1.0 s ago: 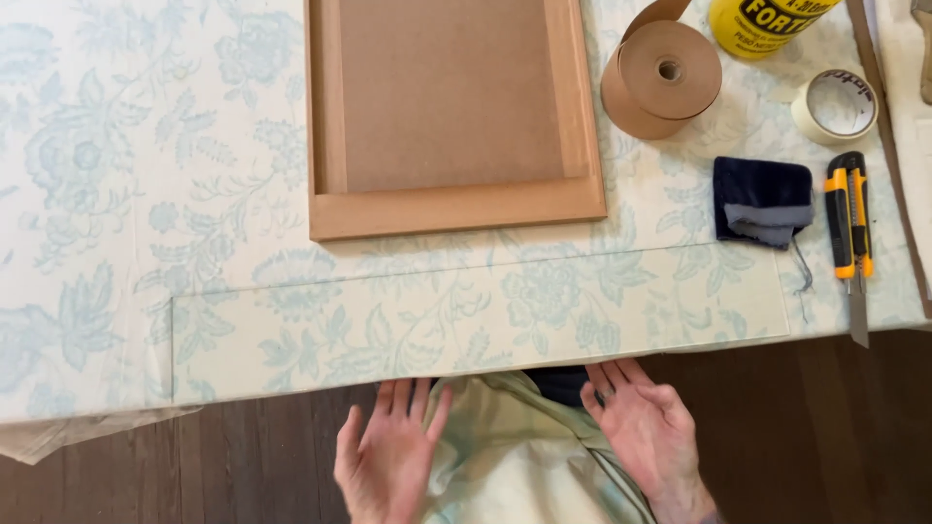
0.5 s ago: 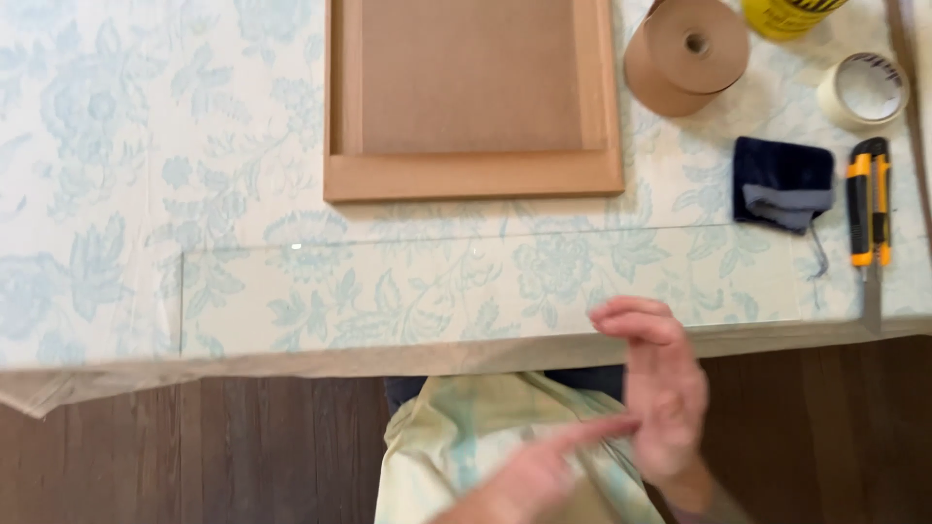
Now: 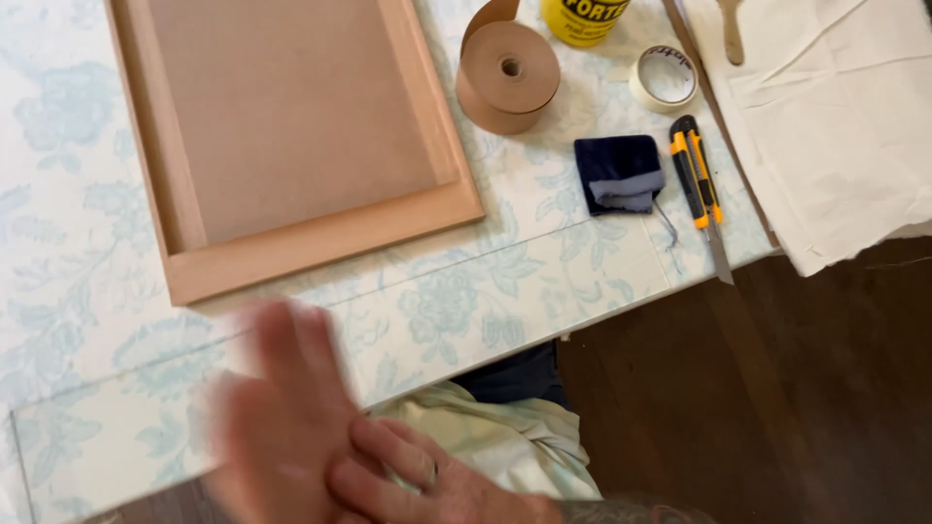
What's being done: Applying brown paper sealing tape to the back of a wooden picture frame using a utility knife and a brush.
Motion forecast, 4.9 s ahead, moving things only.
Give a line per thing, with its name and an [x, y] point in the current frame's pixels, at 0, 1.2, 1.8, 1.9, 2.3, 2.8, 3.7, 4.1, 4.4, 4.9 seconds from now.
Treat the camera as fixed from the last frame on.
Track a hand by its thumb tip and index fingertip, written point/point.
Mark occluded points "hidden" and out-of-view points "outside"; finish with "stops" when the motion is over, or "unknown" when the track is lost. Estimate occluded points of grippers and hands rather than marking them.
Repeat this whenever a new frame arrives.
yellow and black utility knife: [699, 189] [442, 261] [173, 365] [175, 361] [183, 353] [178, 348] [202, 363] [220, 385] [220, 403] [310, 361]
left hand: [323, 462]/[232, 395] [199, 310]/[183, 294] [170, 296]/[175, 277] [165, 289]/[170, 272] [160, 285]/[164, 275] [171, 287]/[167, 277] [182, 286]/[165, 268] [196, 291]/[169, 268] [194, 293]/[168, 272] [195, 299]/[176, 263]
right hand: outside/[329, 517] [511, 265]/[521, 244] [228, 377]/[217, 352] [228, 374]/[216, 349] [233, 371]/[223, 343] [229, 368]/[219, 337] [246, 388]/[236, 354] [256, 411]/[251, 376] [253, 430]/[250, 394] [339, 403]/[356, 370]

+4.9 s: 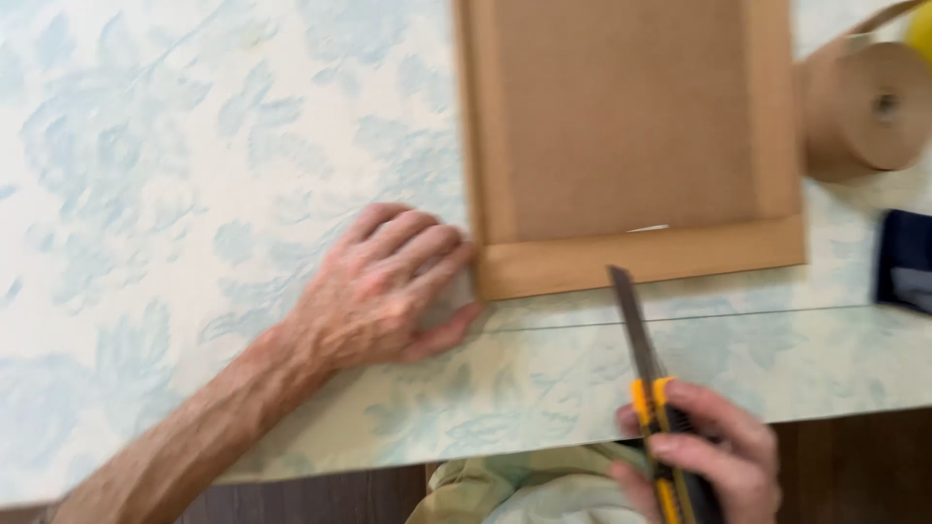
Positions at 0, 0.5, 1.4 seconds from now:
yellow and black utility knife: [666, 444] [893, 391] [850, 385]
left hand: [485, 299]/[473, 252] [828, 199]/[800, 206] [831, 211]/[814, 218]
right hand: [610, 458]/[656, 439] [846, 372]/[865, 348] [811, 378]/[820, 358]

